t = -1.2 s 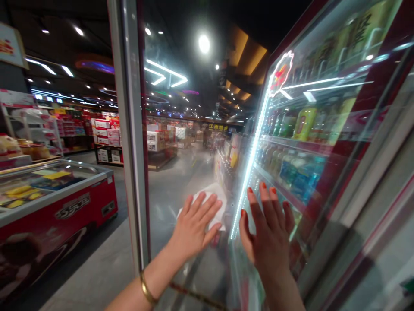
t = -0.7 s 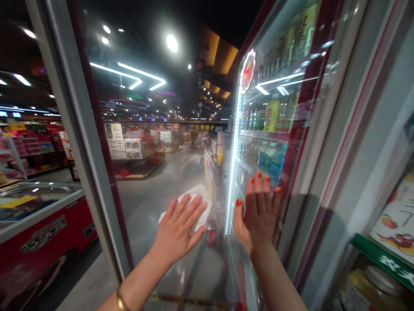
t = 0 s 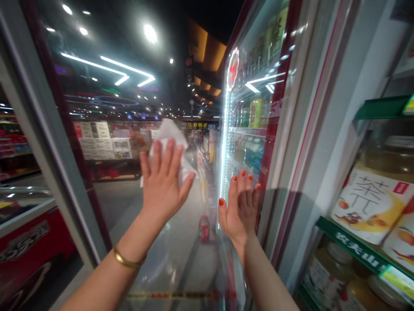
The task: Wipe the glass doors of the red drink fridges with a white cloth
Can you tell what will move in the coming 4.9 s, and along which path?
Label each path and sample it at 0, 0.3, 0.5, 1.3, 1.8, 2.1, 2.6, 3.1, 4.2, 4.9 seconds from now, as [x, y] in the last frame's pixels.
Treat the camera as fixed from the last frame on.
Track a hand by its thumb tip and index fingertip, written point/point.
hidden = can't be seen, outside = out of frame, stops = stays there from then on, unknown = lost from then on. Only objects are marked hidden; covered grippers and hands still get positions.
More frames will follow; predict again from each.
white cloth: [168, 149] [188, 201] [209, 162] [143, 198] [83, 259] [148, 249] [143, 251] [131, 230] [187, 171] [107, 251]
left hand: [191, 181]/[183, 154] [203, 214]/[209, 192] [219, 193]/[224, 169] [166, 213]/[164, 192] [127, 249]/[96, 242] [166, 244]/[140, 235] [165, 244]/[137, 233] [168, 228]/[158, 209] [212, 199]/[223, 177] [159, 241]/[159, 222]
right hand: [224, 199]/[235, 179] [225, 206]/[239, 188] [225, 213]/[242, 191] [220, 205]/[220, 182] [214, 204]/[222, 183] [215, 205]/[225, 186] [216, 206]/[226, 183] [215, 204]/[223, 185] [240, 225]/[264, 207] [203, 214]/[202, 188]

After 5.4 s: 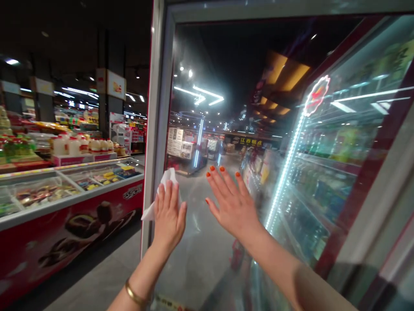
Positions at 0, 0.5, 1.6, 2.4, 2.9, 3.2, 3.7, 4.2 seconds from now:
white cloth: [162, 193] [172, 175] [238, 179] [259, 164] [277, 193] [263, 164] [295, 170] [178, 190]
left hand: [190, 200]/[185, 181] [201, 188]/[191, 166] [248, 198]/[260, 178] [270, 201]/[285, 180] [293, 222]/[310, 210] [283, 195]/[305, 179] [310, 209]/[336, 196] [197, 207]/[196, 186]
right hand: [208, 195]/[207, 172] [222, 194]/[223, 171] [269, 198]/[285, 177] [292, 210]/[324, 188] [314, 215]/[345, 191] [288, 223]/[318, 209] [291, 251]/[334, 247] [257, 236]/[273, 217]

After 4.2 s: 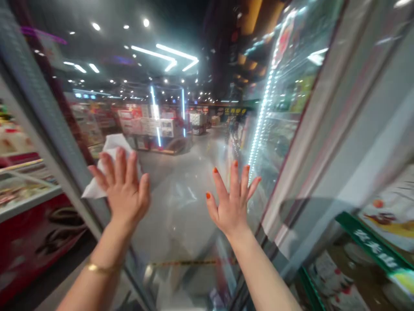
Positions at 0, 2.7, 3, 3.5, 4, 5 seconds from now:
white cloth: [113, 166] [203, 203] [206, 180] [187, 194] [192, 207] [179, 173]
left hand: [149, 180]/[133, 158] [216, 210]/[231, 201] [218, 198]/[227, 182] [202, 204]/[196, 187] [203, 216]/[198, 201] [191, 183]/[198, 169]

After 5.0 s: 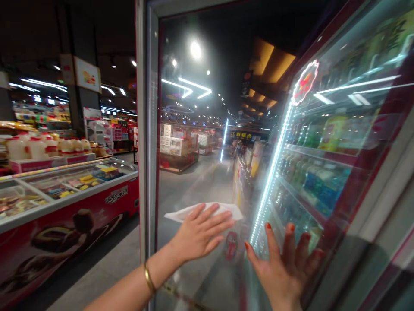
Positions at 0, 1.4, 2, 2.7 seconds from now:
white cloth: [204, 213] [226, 214] [236, 191] [223, 248]
left hand: [217, 228]/[230, 213] [245, 231]/[268, 221] [259, 221]/[280, 210] [234, 262]/[253, 253]
right hand: [248, 239]/[270, 229] [260, 250]/[278, 238] [262, 292]/[306, 273] [269, 270]/[290, 259]

